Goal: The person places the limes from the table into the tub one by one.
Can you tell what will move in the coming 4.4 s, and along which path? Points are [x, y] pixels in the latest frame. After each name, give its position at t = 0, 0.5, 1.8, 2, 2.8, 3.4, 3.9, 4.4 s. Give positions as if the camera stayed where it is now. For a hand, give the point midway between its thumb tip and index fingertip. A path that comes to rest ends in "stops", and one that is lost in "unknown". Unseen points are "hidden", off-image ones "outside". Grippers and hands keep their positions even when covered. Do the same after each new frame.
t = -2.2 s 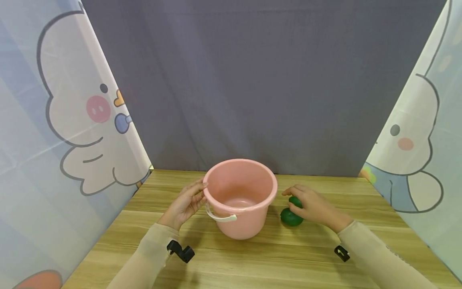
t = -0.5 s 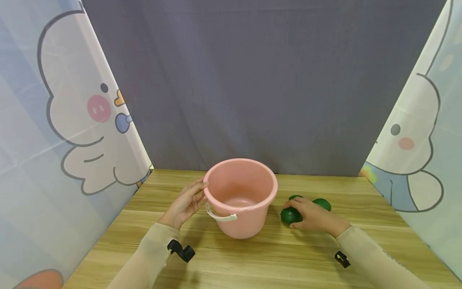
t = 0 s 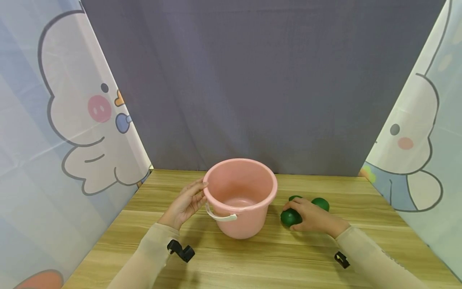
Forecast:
green lime: [291, 218] [291, 219] [290, 215] [290, 215] [292, 211] [292, 209] stops
right hand: [289, 224] [289, 225] [287, 220] [287, 221] [289, 215] [290, 212] stops

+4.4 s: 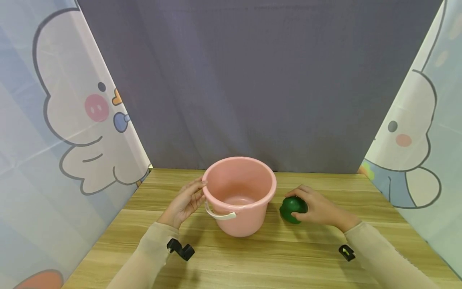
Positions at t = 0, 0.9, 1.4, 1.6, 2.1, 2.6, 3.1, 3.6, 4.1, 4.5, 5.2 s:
green lime: [295, 206] [297, 197] [297, 193] [297, 192] [296, 189] [296, 186] [294, 183] [291, 181] [287, 179] [282, 179] [272, 177]
right hand: [291, 209] [295, 200] [295, 197] [295, 196] [294, 191] [295, 189] [294, 187] [289, 186] [285, 183] [280, 183] [270, 181]

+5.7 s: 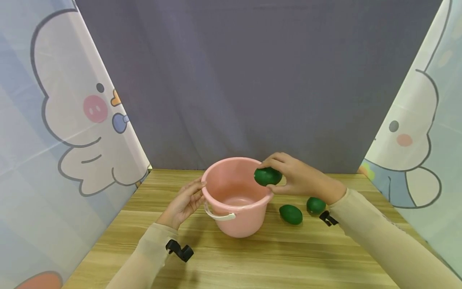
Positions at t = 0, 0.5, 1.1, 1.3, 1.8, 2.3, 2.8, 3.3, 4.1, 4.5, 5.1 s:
green lime: [268, 177] [264, 177] [259, 179] [258, 180] [232, 198] stops
right hand: [265, 180] [262, 181] [257, 184] [256, 183] [259, 184] [264, 183] [270, 182] [276, 184] [286, 188] [287, 191] [288, 199]

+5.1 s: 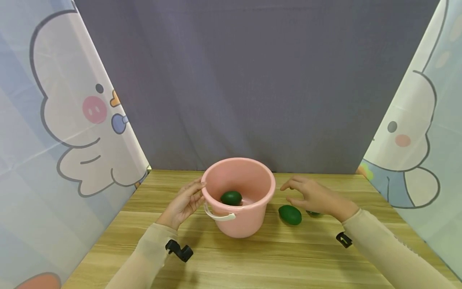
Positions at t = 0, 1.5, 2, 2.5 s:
right hand: [287, 199] [287, 212] [288, 218] [288, 219]

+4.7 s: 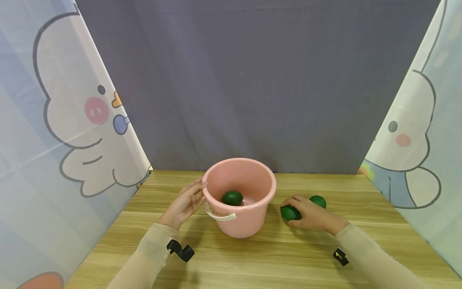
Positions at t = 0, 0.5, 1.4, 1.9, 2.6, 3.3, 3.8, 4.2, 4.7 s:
green lime: [291, 214] [292, 211] [291, 208] [291, 204] [291, 201] [291, 196] [291, 193] stops
right hand: [287, 218] [288, 216] [288, 211] [288, 208] [289, 204] [288, 199] [288, 197] stops

